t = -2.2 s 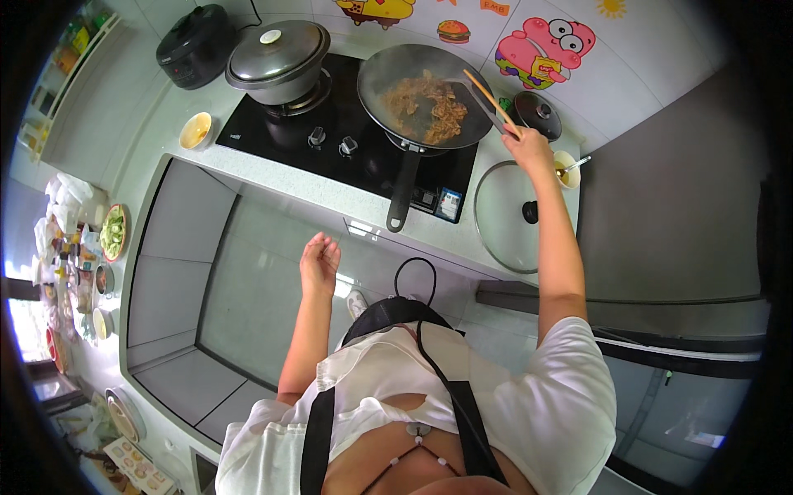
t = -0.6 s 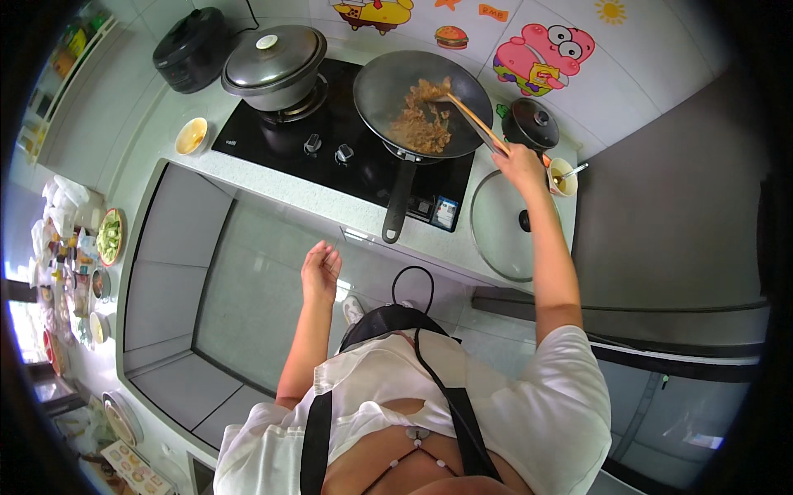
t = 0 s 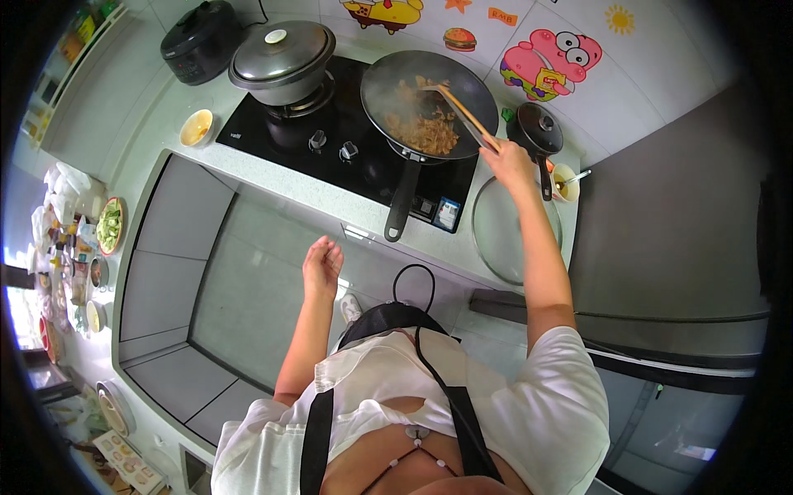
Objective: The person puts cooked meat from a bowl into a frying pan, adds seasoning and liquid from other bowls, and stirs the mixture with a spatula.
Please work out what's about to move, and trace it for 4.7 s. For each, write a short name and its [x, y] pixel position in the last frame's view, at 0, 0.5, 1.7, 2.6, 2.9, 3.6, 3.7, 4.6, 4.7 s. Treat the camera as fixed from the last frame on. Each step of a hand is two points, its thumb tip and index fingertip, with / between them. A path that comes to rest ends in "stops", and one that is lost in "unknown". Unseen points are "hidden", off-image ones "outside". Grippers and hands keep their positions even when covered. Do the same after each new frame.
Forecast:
metal spatula: [462, 116] [480, 116] [490, 114] [460, 144] [476, 114] [474, 126] [464, 116] [467, 133] [479, 130]
pair of wooden chopsticks: [470, 119] [495, 113] [502, 112] [481, 149] [494, 111] [489, 129] [481, 113] [472, 137] [490, 129]
left hand: [321, 246]/[324, 237] [316, 246]/[319, 240] [312, 245]/[315, 238] [312, 238]/[315, 231] [307, 238]/[310, 230] [315, 237]/[318, 229] [311, 239]/[314, 231] [291, 232]/[295, 223] [289, 232]/[293, 224]
right hand: [484, 153]/[486, 141] [500, 152]/[503, 142] [514, 147]/[515, 137] [505, 177]/[507, 169] [498, 151]/[501, 141] [499, 165]/[503, 154] [484, 151]/[488, 140] [490, 171]/[493, 154] [496, 170]/[500, 157]

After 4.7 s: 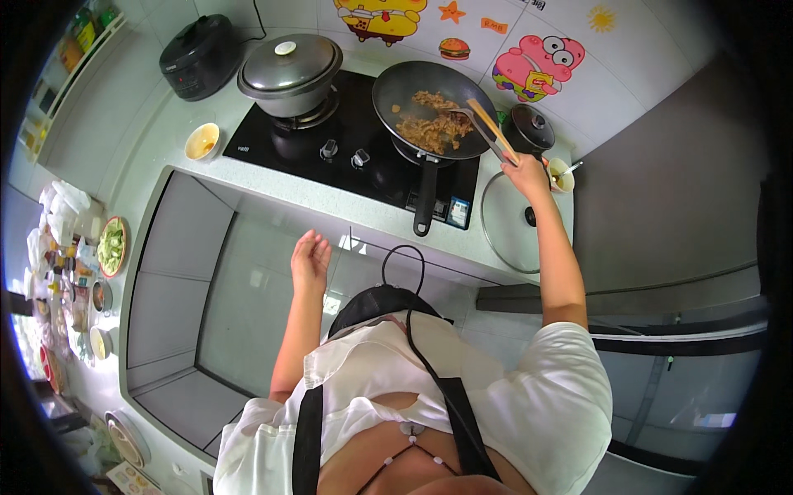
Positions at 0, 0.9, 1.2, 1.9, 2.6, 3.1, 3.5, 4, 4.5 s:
metal spatula: [483, 131] [484, 121] [472, 117] [494, 135] [498, 153] [475, 116] [464, 148] [492, 143] [480, 112]
pair of wooden chopsticks: [493, 130] [525, 123] [491, 109] [509, 147] [531, 146] [484, 119] [469, 163] [497, 146] [494, 113]
left hand: [309, 240]/[311, 232] [328, 225]/[330, 217] [331, 216]/[334, 209] [338, 197]/[342, 192] [344, 192]/[350, 188] [342, 195]/[346, 190] [343, 196]/[347, 191] [340, 200]/[344, 195] [337, 201]/[340, 195]
right hand: [502, 167]/[504, 155] [509, 154]/[506, 147] [488, 143]/[487, 136] [523, 181]/[521, 167] [558, 182]/[553, 171] [495, 152]/[498, 137] [488, 183]/[487, 169] [517, 176]/[518, 160] [493, 145]/[498, 134]

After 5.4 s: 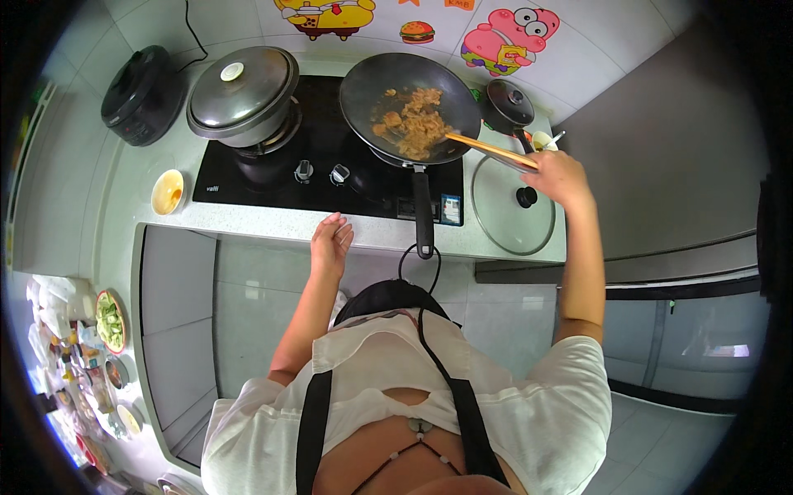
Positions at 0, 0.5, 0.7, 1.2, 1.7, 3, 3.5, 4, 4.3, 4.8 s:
metal spatula: [483, 150] [466, 127] [455, 120] [470, 117] [446, 139] [465, 130] [466, 126] [447, 156] [450, 125] [446, 140]
pair of wooden chopsticks: [492, 150] [476, 132] [461, 126] [496, 115] [479, 140] [502, 116] [498, 117] [467, 166] [476, 132] [469, 164]
right hand: [531, 178]/[527, 165] [496, 162]/[495, 147] [482, 156]/[482, 142] [493, 151]/[495, 143] [499, 172]/[492, 155] [504, 157]/[500, 149] [490, 153]/[489, 145] [491, 192]/[489, 177] [482, 163]/[483, 151] [489, 182]/[487, 166]

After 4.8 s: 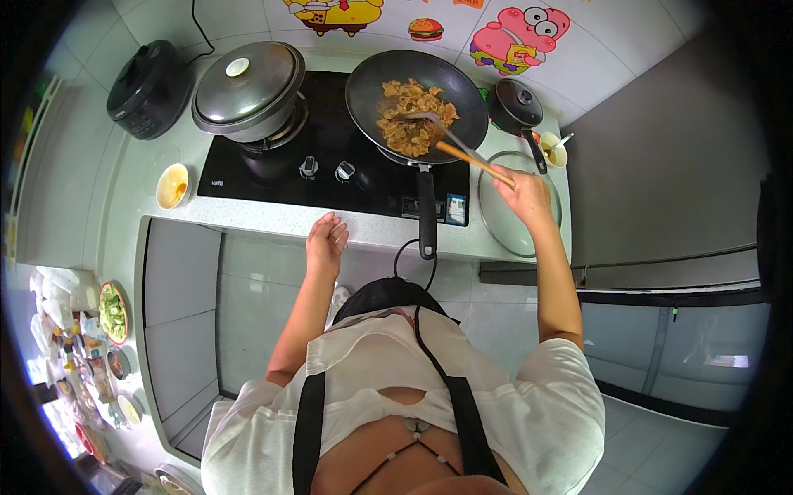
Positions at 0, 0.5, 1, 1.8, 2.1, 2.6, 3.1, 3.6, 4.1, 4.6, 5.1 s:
metal spatula: [454, 139] [469, 135] [472, 124] [463, 149] [452, 143] [470, 143] [476, 140] [476, 140] hidden hidden hidden
pair of wooden chopsticks: [476, 163] [488, 153] [482, 142] [478, 185] [473, 177] [460, 131] [183, 203] [191, 162] [136, 175] [77, 311] [125, 422]
white bowl with sauce residue: [174, 186] [174, 186] [174, 186] [174, 186] [174, 186] [174, 186] [174, 186] [174, 186] [126, 212] [89, 349] [105, 413]
left hand: [329, 221]/[331, 213] [332, 221]/[335, 213] [333, 222]/[335, 215] [326, 231]/[327, 224] [311, 251]/[311, 243] [244, 276]/[242, 267] [188, 309]/[186, 301] [170, 214]/[177, 212] [126, 229]/[134, 215] [101, 370]/[105, 353] [119, 428]/[120, 413]
right hand: [495, 183]/[494, 167] [499, 184]/[502, 171] [497, 172]/[499, 159] [501, 202]/[501, 187] [489, 198]/[491, 180] [481, 164]/[487, 156] [233, 203]/[238, 197] [222, 186]/[220, 166] [170, 192]/[166, 188] [95, 294]/[106, 308] [126, 394]/[126, 394]

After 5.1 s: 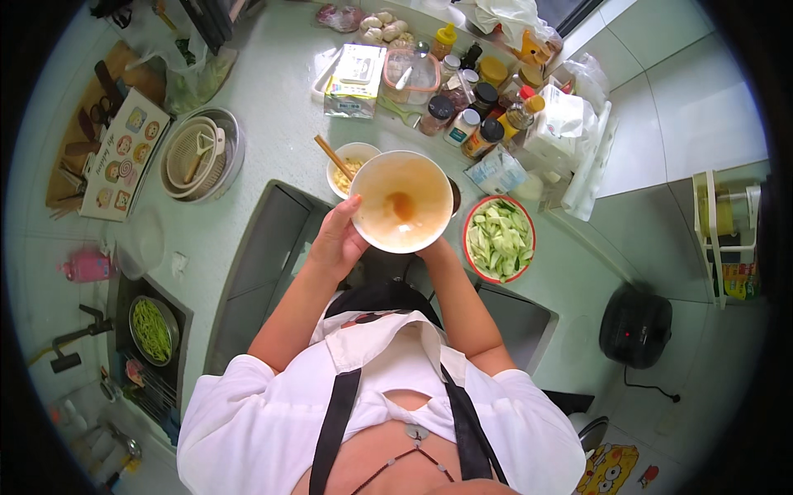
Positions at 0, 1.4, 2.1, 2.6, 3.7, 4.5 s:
pair of wooden chopsticks: [347, 171] [272, 71] stops
white bowl with sauce residue: [400, 202] [294, 84] [301, 72] hidden [309, 74] [310, 74]
white-handled spoon: [406, 74] [401, 72] [417, 12] [389, 14] [401, 41] [405, 35]
clear container lid with orange rim: [411, 69] [411, 69] [412, 51] [421, 27] stops
left hand: [353, 197]/[372, 187] [268, 97]/[285, 95] [273, 84]/[289, 83] unknown
right hand: [397, 211]/[390, 189] [416, 101]/[415, 107] [430, 59]/[430, 61] [432, 50]/[436, 52] [430, 61]/[427, 67] [439, 55]/[437, 62]

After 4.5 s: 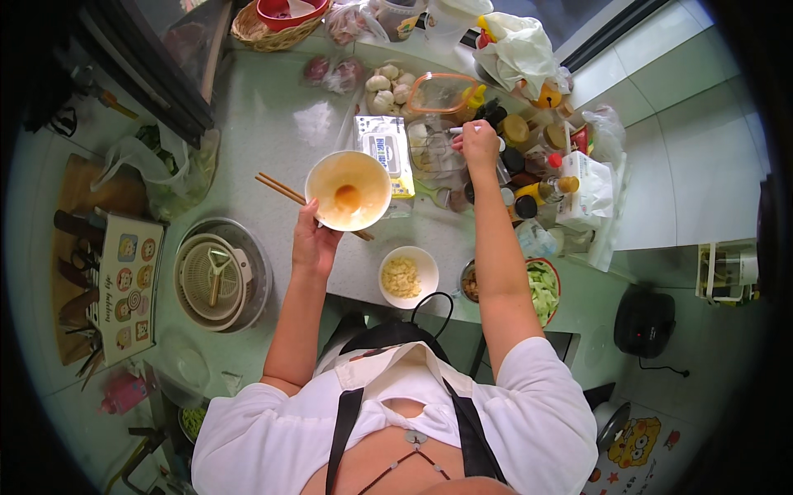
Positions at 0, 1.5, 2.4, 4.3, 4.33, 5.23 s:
white-handled spoon: [454, 131] [454, 131] [460, 134] [483, 166] [478, 164] [441, 152]
right hand: [467, 124]/[463, 130] [466, 123]/[465, 129] [490, 135]/[484, 138] [501, 179]/[497, 170] [494, 177]/[490, 168] [435, 181]/[447, 165]

